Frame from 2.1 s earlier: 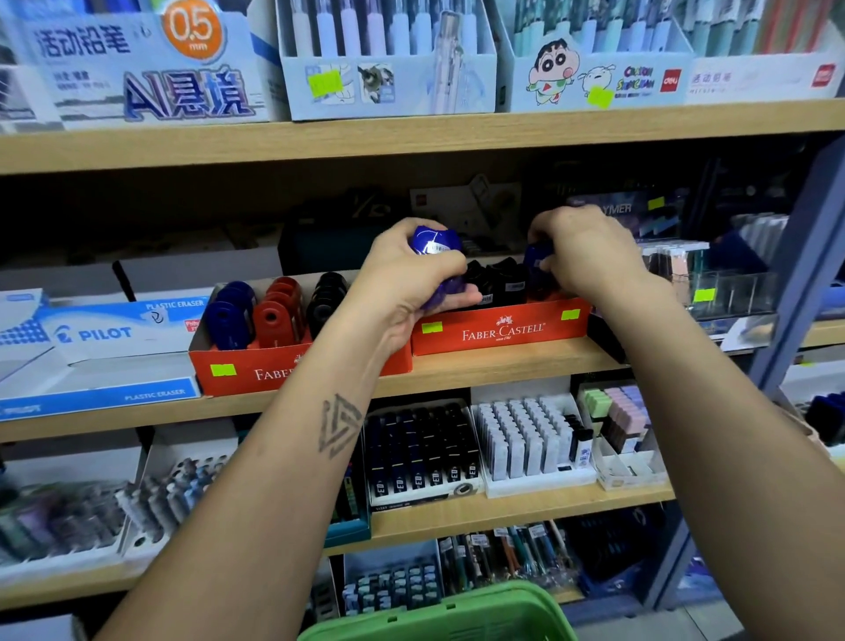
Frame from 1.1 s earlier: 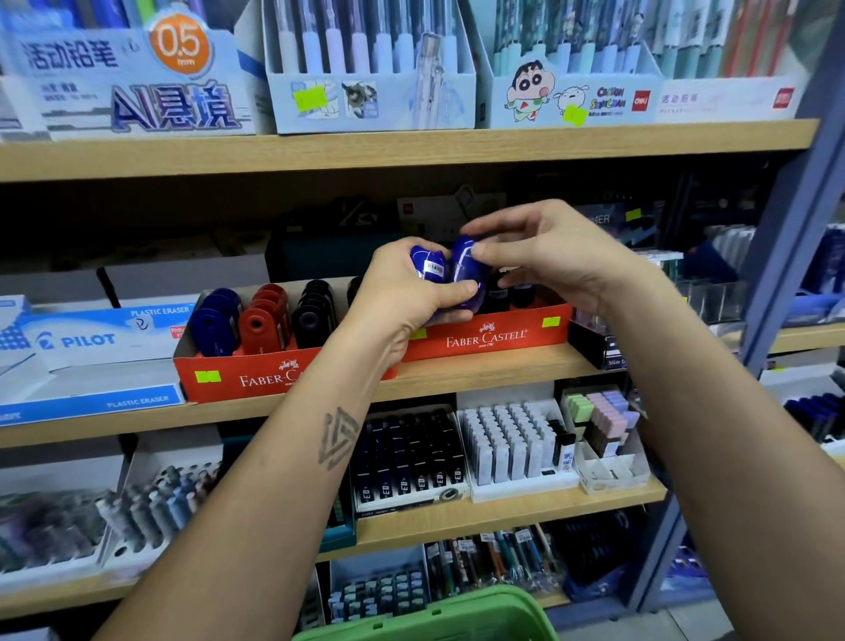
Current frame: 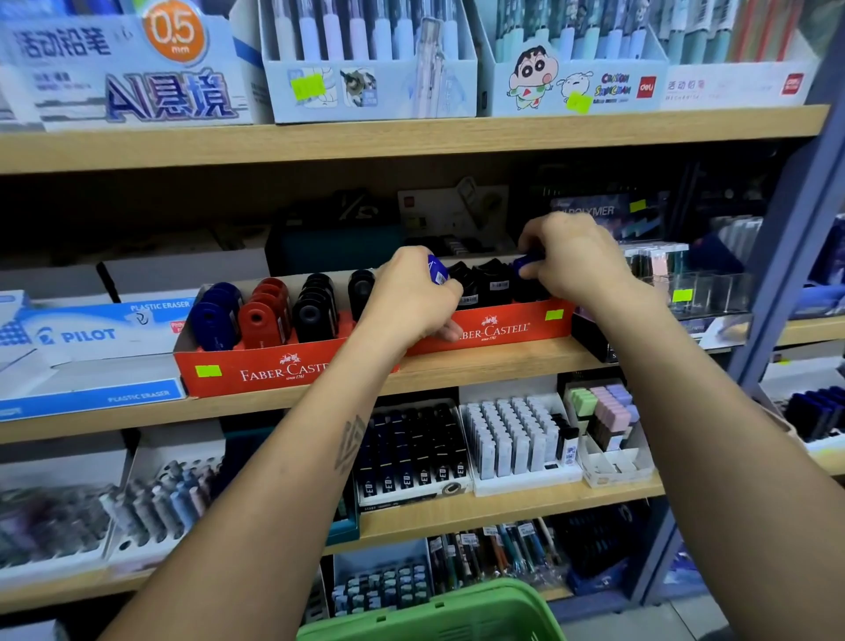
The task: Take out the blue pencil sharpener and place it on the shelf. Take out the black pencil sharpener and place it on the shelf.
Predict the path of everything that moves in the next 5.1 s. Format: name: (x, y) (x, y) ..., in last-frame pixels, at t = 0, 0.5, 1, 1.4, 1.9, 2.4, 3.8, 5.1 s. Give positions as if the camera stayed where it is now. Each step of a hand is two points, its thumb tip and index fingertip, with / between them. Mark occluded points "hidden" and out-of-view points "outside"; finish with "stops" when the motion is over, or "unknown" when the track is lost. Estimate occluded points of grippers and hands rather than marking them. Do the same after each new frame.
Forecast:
blue pencil sharpener: (436, 270) (447, 258) (517, 242) (533, 274) (531, 278) (540, 290) stops
left hand: (446, 285)/(446, 284) (475, 295)/(452, 250) (478, 281)/(462, 244) (457, 319)/(474, 303) (450, 318)/(472, 310) (443, 326)/(471, 322) outside outside
right hand: (524, 271)/(522, 250) (511, 252)/(488, 243) (518, 238)/(510, 212) (540, 275)/(528, 251) (559, 263)/(533, 264) (552, 263)/(533, 266) outside outside

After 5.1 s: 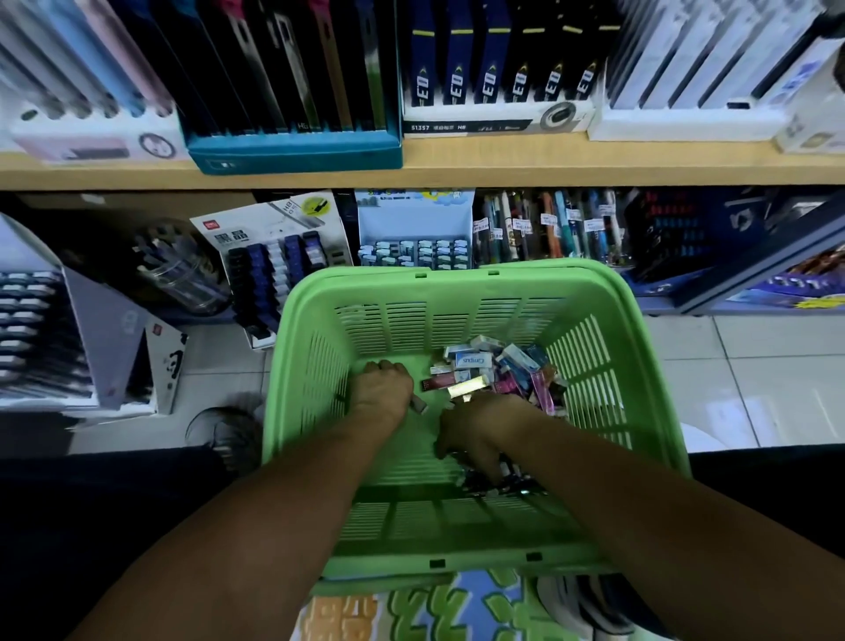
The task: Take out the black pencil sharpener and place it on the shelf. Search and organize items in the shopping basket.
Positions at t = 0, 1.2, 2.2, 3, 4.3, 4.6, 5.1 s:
left hand: (389, 391)/(388, 370) (458, 363)/(464, 301) unknown
right hand: (486, 464)/(448, 443) (488, 329)/(474, 295) unknown

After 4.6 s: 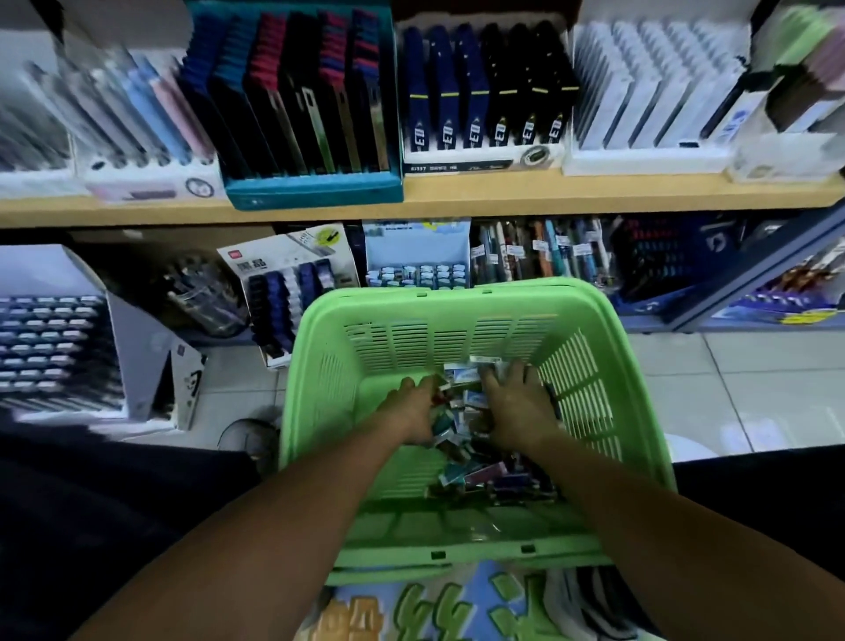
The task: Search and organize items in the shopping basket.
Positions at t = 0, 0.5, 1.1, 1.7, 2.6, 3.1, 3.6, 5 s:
left hand: (429, 449)/(431, 382) (431, 408)/(438, 386) (464, 414)/(471, 391) (459, 434)/(454, 432) (440, 479)/(435, 425) (450, 497)/(445, 459) (431, 506)/(440, 481) (482, 392)/(480, 398)
right hand: (480, 427)/(482, 373) (471, 399)/(456, 385) (465, 378)/(464, 383) (534, 429)/(530, 413) (510, 464)/(521, 433) (493, 461)/(511, 449) (485, 472)/(481, 458) (468, 430)/(460, 412)

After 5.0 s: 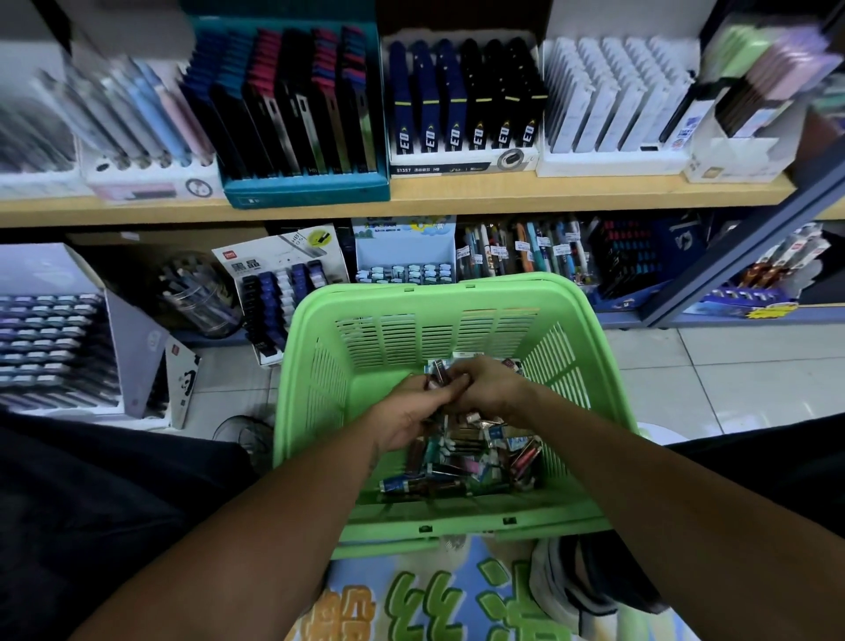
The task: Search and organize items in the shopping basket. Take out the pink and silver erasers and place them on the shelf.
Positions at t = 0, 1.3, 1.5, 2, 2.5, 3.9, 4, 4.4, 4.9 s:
bunch of metallic-sleeved erasers: (437, 383) (417, 397) (425, 403) (428, 395) (406, 411) (436, 345) (448, 329) (524, 197) outside
silver eraser: hidden hidden hidden hidden hidden (463, 302) (477, 274) (614, 102) hidden
pink eraser: hidden hidden hidden hidden hidden (461, 348) (474, 324) (590, 177) hidden
left hand: (469, 380)/(467, 387) (407, 368)/(424, 390) (434, 338)/(451, 382) (437, 357)/(444, 380) (422, 418)/(414, 416) (462, 311)/(467, 337) (471, 279)/(483, 302) (644, 86)/(565, 143) outside
right hand: (456, 416)/(449, 400) (438, 375)/(442, 381) (427, 387)/(428, 388) (429, 371)/(433, 378) (471, 459)/(461, 438) (457, 336)/(458, 309) (474, 310)/(468, 282) (608, 140)/(592, 83) unknown

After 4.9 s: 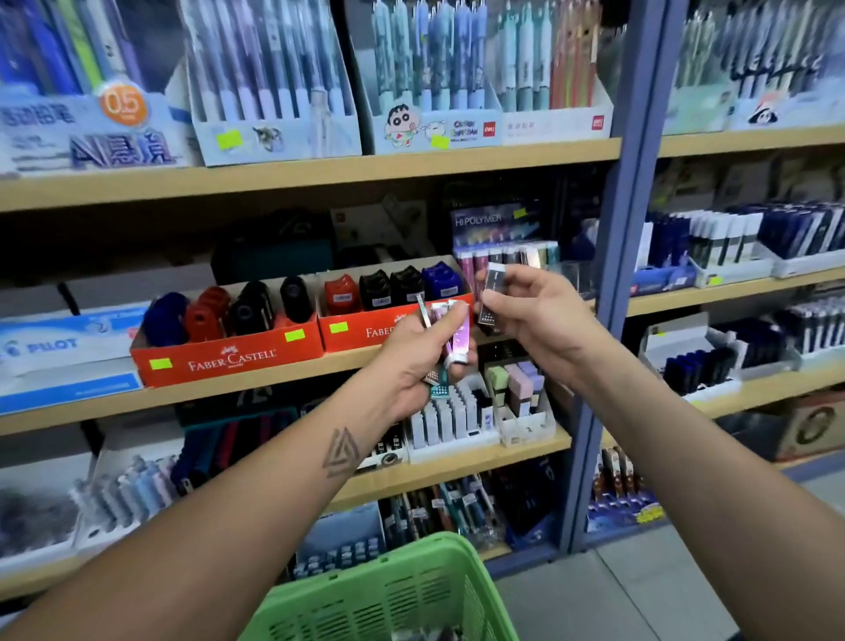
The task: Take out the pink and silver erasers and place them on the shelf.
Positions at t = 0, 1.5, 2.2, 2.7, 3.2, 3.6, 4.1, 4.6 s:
bunch of metallic-sleeved erasers: (441, 344) (453, 272) (461, 269) (467, 268) (468, 271) (453, 258) (456, 268) (451, 267)
silver eraser: (491, 293) (486, 260) hidden hidden hidden hidden hidden hidden
pink eraser: (458, 332) (473, 256) (522, 219) (523, 240) (508, 257) (504, 267) stops
silver eraser: hidden hidden hidden hidden (484, 255) (470, 243) (483, 252) (490, 242)
left hand: (469, 309)/(468, 323) (478, 241)/(479, 254) (482, 233)/(484, 244) (484, 235)/(489, 255) (486, 241)/(494, 254) (472, 227)/(478, 236) (478, 239)/(489, 245) (469, 241)/(477, 246)
right hand: (484, 301)/(478, 280) (483, 258)/(479, 245) (510, 226)/(500, 205) (522, 228)/(514, 224) (502, 252)/(490, 246) (501, 219)/(497, 201) (490, 244)/(493, 231) (492, 237)/(494, 222)

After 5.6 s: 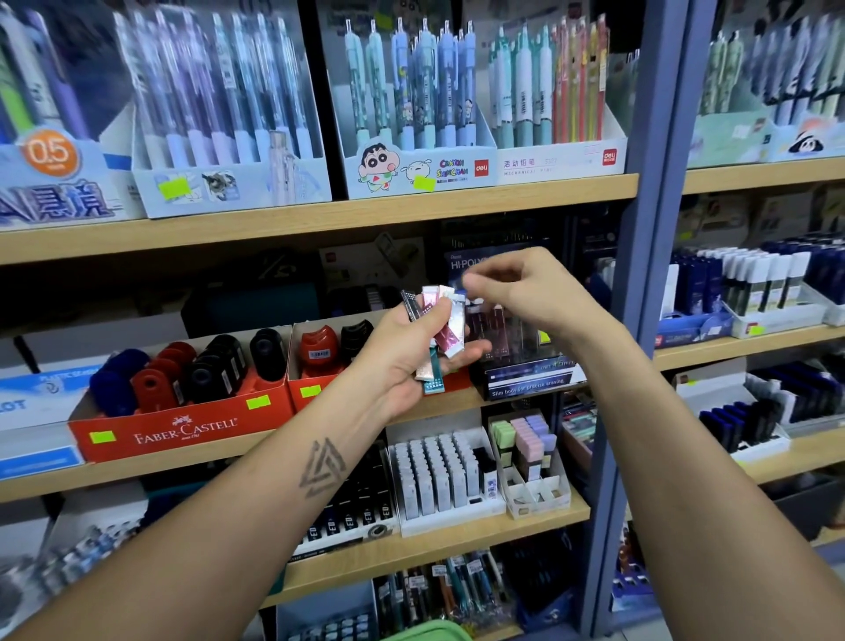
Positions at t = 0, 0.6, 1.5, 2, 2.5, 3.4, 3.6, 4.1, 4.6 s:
bunch of metallic-sleeved erasers: (434, 334) (424, 333) (454, 328) (447, 326) (459, 334) (455, 335) (462, 336) stops
silver eraser: (456, 319) (487, 303) hidden hidden hidden hidden hidden hidden hidden
gold eraser: hidden (442, 316) (478, 304) (525, 293) (523, 303) (517, 324) stops
rose-gold eraser: hidden hidden (469, 290) (463, 302) (481, 307) (544, 284) (543, 280) (547, 284) (548, 298)
left hand: (453, 302)/(463, 303) (437, 301)/(444, 306) (467, 292)/(479, 294) (461, 293)/(471, 301) (478, 298)/(490, 305) (472, 300)/(479, 307) (478, 303)/(484, 309) stops
right hand: (465, 286)/(461, 283) (492, 295)/(493, 280) (493, 292)/(497, 276) (528, 274)/(527, 269) (494, 278)/(490, 282) (558, 281)/(544, 267) (552, 282)/(548, 272) (559, 288)/(561, 268) (559, 287)/(552, 274)

